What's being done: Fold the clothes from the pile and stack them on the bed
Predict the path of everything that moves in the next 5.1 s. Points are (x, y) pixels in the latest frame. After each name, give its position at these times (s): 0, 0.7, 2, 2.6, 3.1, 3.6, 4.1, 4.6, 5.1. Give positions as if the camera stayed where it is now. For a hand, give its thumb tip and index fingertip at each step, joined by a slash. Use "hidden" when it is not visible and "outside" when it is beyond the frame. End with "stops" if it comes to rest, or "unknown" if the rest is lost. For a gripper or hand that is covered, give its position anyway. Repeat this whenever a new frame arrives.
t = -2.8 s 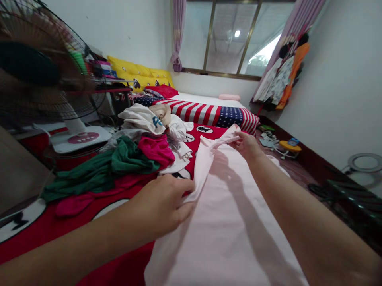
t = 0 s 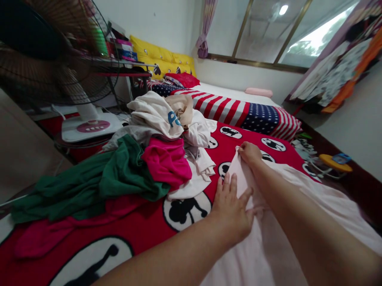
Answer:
light pink printed T-shirt: (272, 230) (276, 268) (286, 272) outside outside outside (258, 237) (259, 229) (261, 231)
left hand: (258, 209)/(250, 187) (254, 209)/(249, 189) (277, 256)/(280, 234) (263, 218)/(255, 182) (269, 220)/(268, 201) (283, 159)/(269, 150) (255, 179)/(257, 164) (251, 180)/(255, 165) (255, 177)/(257, 183)
right hand: (239, 146)/(240, 148) (254, 177)/(250, 170) outside outside outside outside (311, 197)/(302, 194) (305, 172)/(306, 177) (274, 165)/(272, 160)

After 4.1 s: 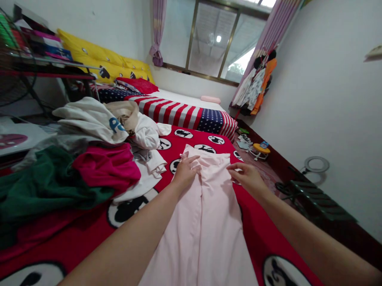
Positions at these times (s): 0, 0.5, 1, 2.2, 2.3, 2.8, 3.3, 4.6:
light pink printed T-shirt: (202, 211) (206, 206) (206, 207) (204, 234) (204, 235) (203, 240) (199, 254) (211, 201)
left hand: (198, 167)/(199, 156) (196, 169)/(199, 156) (197, 166)/(200, 170) (223, 189)/(229, 180) (228, 194)/(233, 183) (219, 191)/(221, 181) (158, 239)/(169, 237) (192, 165)/(188, 162)
right hand: (228, 170)/(225, 170) (231, 155)/(233, 159) (213, 154)/(212, 150) (257, 241)/(250, 239) (256, 247)/(247, 243) (264, 265)/(256, 269) outside (239, 186)/(239, 180)

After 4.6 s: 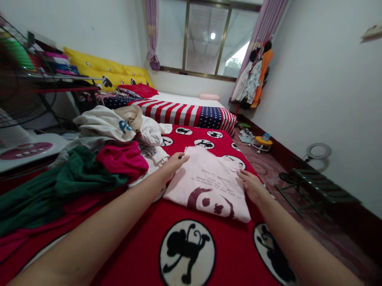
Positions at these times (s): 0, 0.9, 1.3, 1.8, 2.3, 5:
light pink printed T-shirt: (210, 184) (211, 182) (211, 181) (210, 181) (210, 181) (213, 136)
left hand: (191, 154)/(188, 154) (206, 168)/(204, 157) (208, 170)/(202, 158) (207, 170)/(202, 158) (208, 170)/(202, 158) (181, 146)/(181, 145)
right hand: (234, 170)/(235, 166) (221, 166)/(221, 156) (216, 170)/(222, 161) (217, 171)/(221, 162) (217, 171)/(221, 162) (203, 143)/(203, 140)

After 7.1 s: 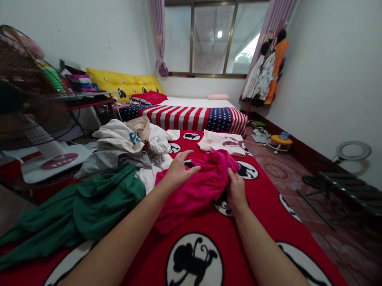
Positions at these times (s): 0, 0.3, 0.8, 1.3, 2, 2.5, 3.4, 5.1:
magenta T-shirt: (200, 184) (193, 187) (195, 186) (204, 186) (202, 183) (193, 220) hidden (213, 187)
left hand: (201, 168)/(198, 153) (201, 175)/(201, 170) (193, 169)/(189, 169) (175, 146)/(169, 148) (171, 151)/(165, 152) (178, 156)/(177, 159) (182, 162)/(181, 152) (178, 162)/(177, 159)
right hand: (226, 168)/(224, 167) (212, 172)/(212, 165) (212, 180)/(213, 181) (238, 155)/(241, 149) (243, 154)/(248, 154) (205, 191)/(203, 189) unknown

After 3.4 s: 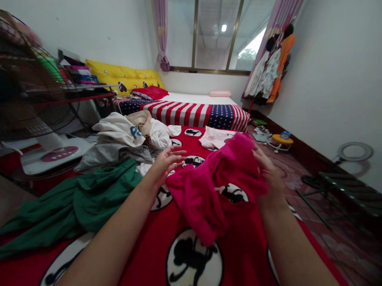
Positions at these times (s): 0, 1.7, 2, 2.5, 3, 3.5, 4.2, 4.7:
magenta T-shirt: hidden (214, 184) (215, 184) (218, 176) (202, 154) (203, 166) (206, 161) (205, 181)
left hand: (184, 157)/(183, 148) (180, 157)/(179, 155) (188, 207)/(193, 177) (183, 162)/(182, 162) unknown

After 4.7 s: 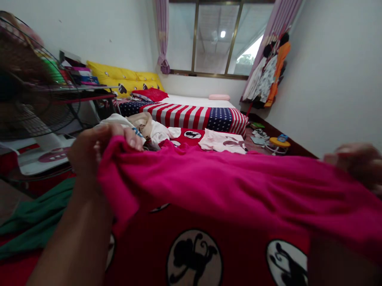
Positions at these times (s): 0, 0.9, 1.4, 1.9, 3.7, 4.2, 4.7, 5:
magenta T-shirt: (205, 181) (202, 211) (202, 210) (201, 207) (209, 219) (212, 206) (215, 204) (215, 203)

